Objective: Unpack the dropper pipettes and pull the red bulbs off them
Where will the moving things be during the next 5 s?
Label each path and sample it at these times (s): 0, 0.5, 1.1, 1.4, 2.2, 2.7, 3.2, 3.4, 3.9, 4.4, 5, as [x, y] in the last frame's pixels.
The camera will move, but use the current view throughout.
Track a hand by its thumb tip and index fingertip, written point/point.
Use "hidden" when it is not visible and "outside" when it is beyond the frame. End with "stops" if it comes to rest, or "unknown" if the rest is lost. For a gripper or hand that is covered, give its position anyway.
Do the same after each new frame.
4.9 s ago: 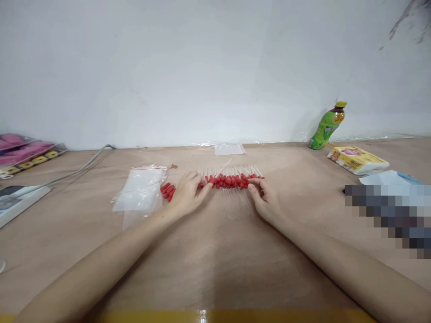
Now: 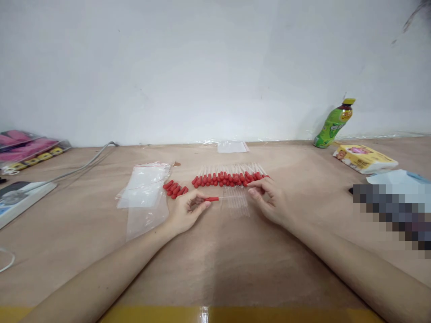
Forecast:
red rubber bulb: [211, 199] [215, 208] [220, 213] [218, 214] [214, 214] [166, 172] [166, 181] [168, 185] hidden hidden hidden
clear glass pipette tube: [230, 198] [228, 208] [227, 213] [227, 214] [230, 214] [248, 191] [249, 196] hidden hidden hidden hidden
left hand: [208, 204]/[209, 199] [220, 216]/[224, 204] [221, 216]/[225, 214] [219, 217]/[224, 216] [212, 212]/[214, 216] [170, 174]/[172, 174] [174, 180]/[168, 181] [171, 176]/[166, 178] [200, 188]/[195, 190] [209, 189]/[207, 187] [204, 178]/[199, 179]
right hand: [250, 192]/[248, 187] [233, 211]/[229, 207] [234, 217]/[226, 213] [235, 218]/[226, 213] [247, 216]/[233, 212] [256, 194]/[251, 193] [255, 201]/[252, 203] [254, 201]/[251, 201] [250, 199]/[248, 202] [246, 198]/[249, 204] [250, 196]/[246, 191]

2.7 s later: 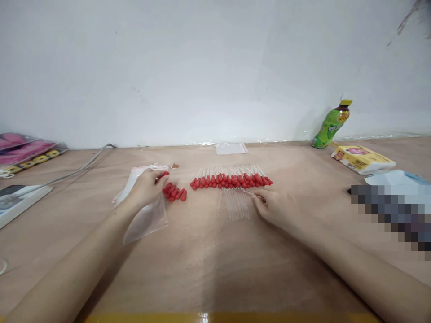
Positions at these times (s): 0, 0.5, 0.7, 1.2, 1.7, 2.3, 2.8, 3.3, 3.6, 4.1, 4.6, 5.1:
red rubber bulb: [164, 174] [165, 183] [166, 187] hidden hidden hidden hidden hidden hidden hidden hidden hidden
red rubber bulb: hidden hidden hidden hidden hidden [198, 179] [198, 173] [215, 204] [218, 208] [219, 214] [220, 218] [218, 219]
clear glass pipette tube: hidden hidden hidden hidden hidden hidden [206, 163] [233, 206] [232, 209] [228, 214] [228, 218] [228, 220]
left hand: [169, 177]/[170, 176] [173, 182]/[166, 183] [169, 178]/[164, 181] [199, 190]/[194, 192] [208, 191]/[206, 189] [203, 179]/[198, 181] [195, 177]/[194, 179] [207, 208]/[211, 204] [212, 213]/[216, 206] [221, 218]/[223, 215] [221, 220]/[221, 220] [219, 221]/[218, 222]
right hand: [256, 196]/[251, 195] [255, 203]/[251, 205] [254, 203]/[250, 203] [250, 201]/[247, 204] [246, 200]/[248, 206] [249, 198]/[245, 193] [250, 194]/[247, 187] [238, 211]/[235, 191] [235, 213]/[228, 207] [231, 219]/[224, 210] [233, 222]/[228, 217] [239, 223]/[229, 218]

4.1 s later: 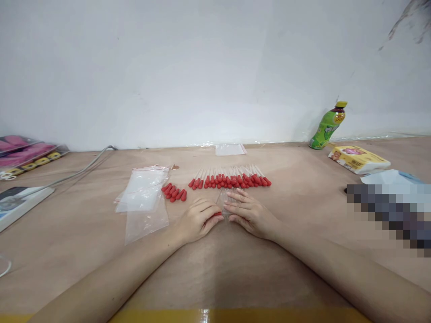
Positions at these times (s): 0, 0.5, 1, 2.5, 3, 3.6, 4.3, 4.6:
red rubber bulb: [218, 214] [219, 218] [218, 218] [164, 186] hidden hidden hidden hidden
red rubber bulb: hidden hidden hidden hidden [193, 182] [212, 202] [222, 211] [222, 213]
clear glass pipette tube: hidden hidden hidden hidden hidden [228, 201] [229, 212] [228, 214]
left hand: [221, 218]/[223, 215] [220, 219]/[220, 220] [219, 221]/[218, 221] [173, 180]/[171, 180] [195, 180]/[189, 184] [210, 203]/[209, 203] [223, 212]/[223, 210] [224, 215]/[224, 214]
right hand: [231, 219]/[223, 209] [232, 221]/[227, 217] [238, 223]/[229, 217] [234, 213]/[234, 202] [244, 194]/[242, 195] [238, 207]/[237, 185] [232, 217]/[224, 207] [234, 218]/[224, 211]

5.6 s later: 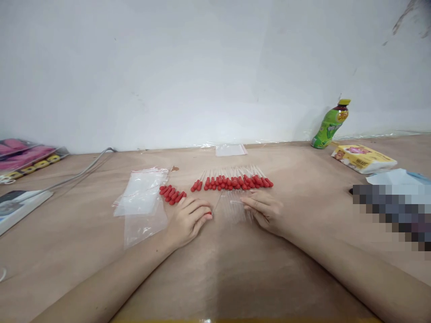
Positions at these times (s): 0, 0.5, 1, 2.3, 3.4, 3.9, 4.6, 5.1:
red rubber bulb: [210, 214] [163, 184] hidden hidden hidden hidden hidden hidden
red rubber bulb: [196, 186] [196, 186] [196, 186] [217, 211] [221, 219] [219, 220] [169, 184] hidden
clear glass pipette tube: hidden hidden hidden [232, 211] [229, 219] [229, 221] [253, 194] [251, 204]
left hand: [209, 214]/[212, 213] [170, 185]/[167, 181] [186, 183]/[181, 184] [215, 216]/[213, 215] [221, 221]/[225, 218] [218, 223]/[222, 221] [174, 188]/[172, 185] [187, 187]/[183, 189]
right hand: [249, 208]/[240, 201] [250, 202]/[243, 202] [238, 215]/[238, 204] [237, 214]/[227, 204] [235, 223]/[227, 217] [241, 224]/[231, 218] [263, 199]/[256, 193] [257, 204]/[251, 198]

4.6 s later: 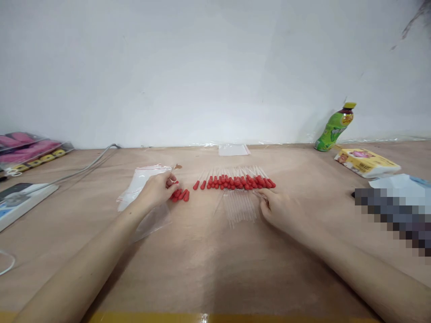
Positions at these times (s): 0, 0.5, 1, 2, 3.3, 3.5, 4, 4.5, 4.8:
clear glass pipette tube: [256, 195] [254, 204] hidden hidden hidden hidden hidden hidden hidden
red rubber bulb: [196, 186] [196, 186] [195, 180] [218, 209] [222, 218] [222, 218] [180, 174] [173, 185] hidden
clear glass pipette tube: [202, 175] [202, 175] [200, 172] [233, 209] [230, 218] [231, 219] [253, 192] [253, 200] [254, 205]
left hand: [178, 186]/[176, 183] [191, 185]/[187, 187] [197, 180]/[192, 186] [216, 213]/[220, 205] [224, 220]/[226, 218] [223, 220]/[226, 218] [179, 177]/[183, 173] [183, 187]/[179, 189] [190, 184]/[186, 187]
right hand: [266, 199]/[258, 193] [260, 204]/[253, 198] [258, 202]/[249, 196] [238, 212]/[232, 205] [240, 221]/[232, 216] [242, 224]/[233, 217] [261, 197]/[255, 192] [260, 205]/[253, 202] [257, 198]/[252, 196]

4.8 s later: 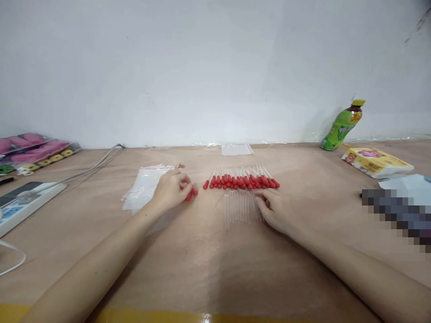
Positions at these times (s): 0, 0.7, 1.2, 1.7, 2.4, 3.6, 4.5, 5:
red rubber bulb: [206, 185] [204, 189] [220, 210] [225, 214] [223, 219] [171, 175] hidden hidden
clear glass pipette tube: [211, 174] [216, 179] [235, 210] [233, 215] [233, 220] [245, 205] hidden hidden
left hand: [192, 183]/[189, 186] [203, 192]/[199, 193] [217, 211]/[217, 210] [227, 217]/[227, 213] [224, 220]/[222, 220] [175, 178]/[169, 176] [215, 177]/[208, 182] [210, 184]/[205, 190]
right hand: [260, 198]/[255, 196] [259, 194]/[258, 178] [240, 215]/[235, 206] [239, 219]/[231, 212] [243, 224]/[235, 218] [241, 215]/[242, 203] [253, 198]/[247, 194] [254, 197]/[253, 180]

